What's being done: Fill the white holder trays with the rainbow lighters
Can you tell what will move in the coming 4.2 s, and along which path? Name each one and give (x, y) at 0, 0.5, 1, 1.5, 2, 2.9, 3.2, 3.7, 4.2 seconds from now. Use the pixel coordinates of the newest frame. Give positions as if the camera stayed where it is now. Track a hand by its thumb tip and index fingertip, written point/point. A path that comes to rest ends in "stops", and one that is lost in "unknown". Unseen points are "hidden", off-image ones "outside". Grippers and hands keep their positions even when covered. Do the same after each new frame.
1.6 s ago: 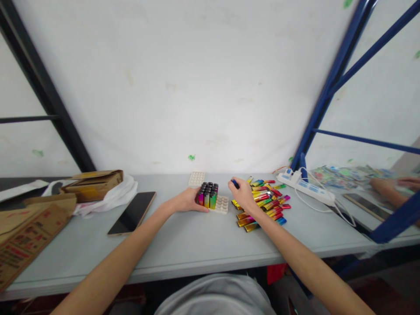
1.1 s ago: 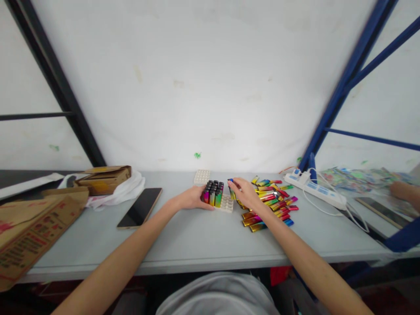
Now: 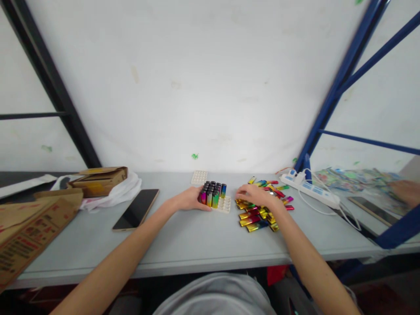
silver and gold lighter: (241, 192) (238, 183) (236, 185) (233, 186) (234, 186) (229, 191) (224, 193) stops
right hand: (238, 197)/(237, 198) (239, 186)/(237, 185) (233, 179)/(232, 188) (228, 184)/(236, 194) (227, 183)/(237, 194) (224, 185)/(228, 193) (222, 191)/(222, 189) (223, 191)/(224, 188) (221, 193)/(222, 192)

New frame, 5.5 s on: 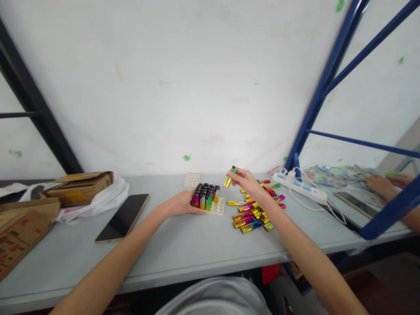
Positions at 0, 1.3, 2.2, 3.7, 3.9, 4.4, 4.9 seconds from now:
green and gold lighter: (230, 177) (230, 189) (216, 197) stops
right hand: (228, 174)/(228, 178) (222, 186)/(229, 195) (213, 196)/(213, 194) (217, 193)/(217, 192) (218, 192)/(218, 190) (217, 192)/(217, 192) (231, 195)/(231, 193)

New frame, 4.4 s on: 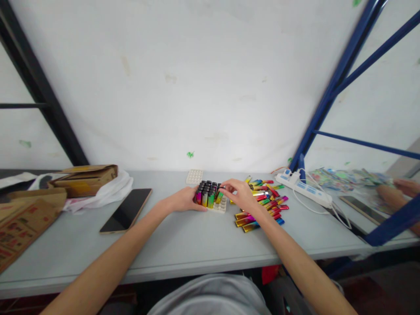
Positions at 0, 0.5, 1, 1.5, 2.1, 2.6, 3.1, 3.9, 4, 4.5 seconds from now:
silver and gold lighter: hidden (238, 202) (233, 189) (234, 185) (237, 184) (235, 185) (226, 196) (218, 198) stops
right hand: (219, 190)/(219, 189) (234, 193)/(233, 192) (231, 189)/(231, 189) (232, 178)/(229, 186) (231, 183)/(238, 193) (229, 184)/(236, 193) (222, 189)/(223, 192) (217, 196)/(216, 195) (216, 195)/(215, 191) (246, 209)/(244, 208)

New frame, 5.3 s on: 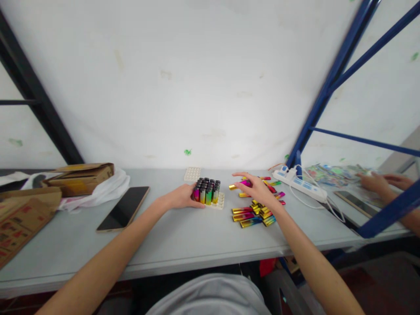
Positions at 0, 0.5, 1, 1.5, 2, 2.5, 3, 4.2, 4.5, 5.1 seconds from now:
magenta and gold lighter: (240, 185) (228, 175) (228, 181) (228, 183) (228, 180) (216, 196) stops
red and gold lighter: (241, 210) (241, 210) (241, 210) (241, 210) (241, 210) (241, 210) (241, 210) (236, 172) (232, 177) (233, 183)
right hand: (235, 183)/(234, 180) (223, 169)/(223, 175) (219, 177)/(227, 187) (218, 179)/(227, 189) (221, 178)/(224, 185) (211, 193)/(215, 192) (213, 195)/(214, 189) (236, 165)/(235, 170) (229, 169)/(228, 172) (226, 180)/(232, 189)

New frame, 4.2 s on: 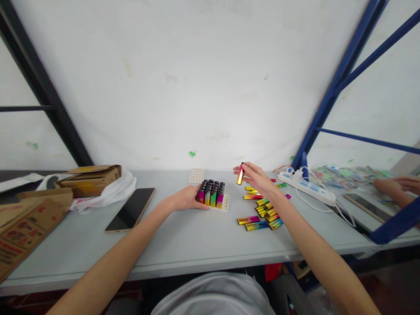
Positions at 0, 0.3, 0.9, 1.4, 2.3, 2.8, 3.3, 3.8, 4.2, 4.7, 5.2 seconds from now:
red and gold lighter: (241, 174) (237, 178) (238, 185) (238, 185) (229, 186) (228, 189) stops
magenta and gold lighter: (248, 220) (248, 220) (248, 220) (248, 220) (248, 220) (248, 220) (248, 220) (245, 212) (242, 172) (238, 179) (237, 182)
right hand: (241, 167)/(240, 171) (234, 171)/(233, 174) (231, 182)/(237, 191) (231, 183)/(236, 192) (227, 184)/(229, 188) (228, 190)/(230, 190) (231, 198)/(231, 196) (248, 215)/(248, 213) (241, 167)/(238, 169) (229, 176)/(235, 187) (229, 179)/(234, 189)

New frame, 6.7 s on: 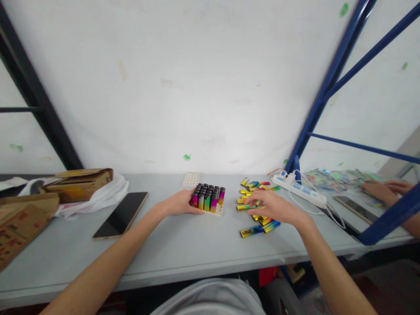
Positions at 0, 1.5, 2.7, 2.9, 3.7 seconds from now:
blue and gold lighter: (252, 231) (234, 186) (221, 197) stops
right hand: (247, 212)/(245, 209) (227, 184)/(233, 193) (221, 195)/(225, 200) (220, 198)/(224, 202) (222, 200)/(230, 206)

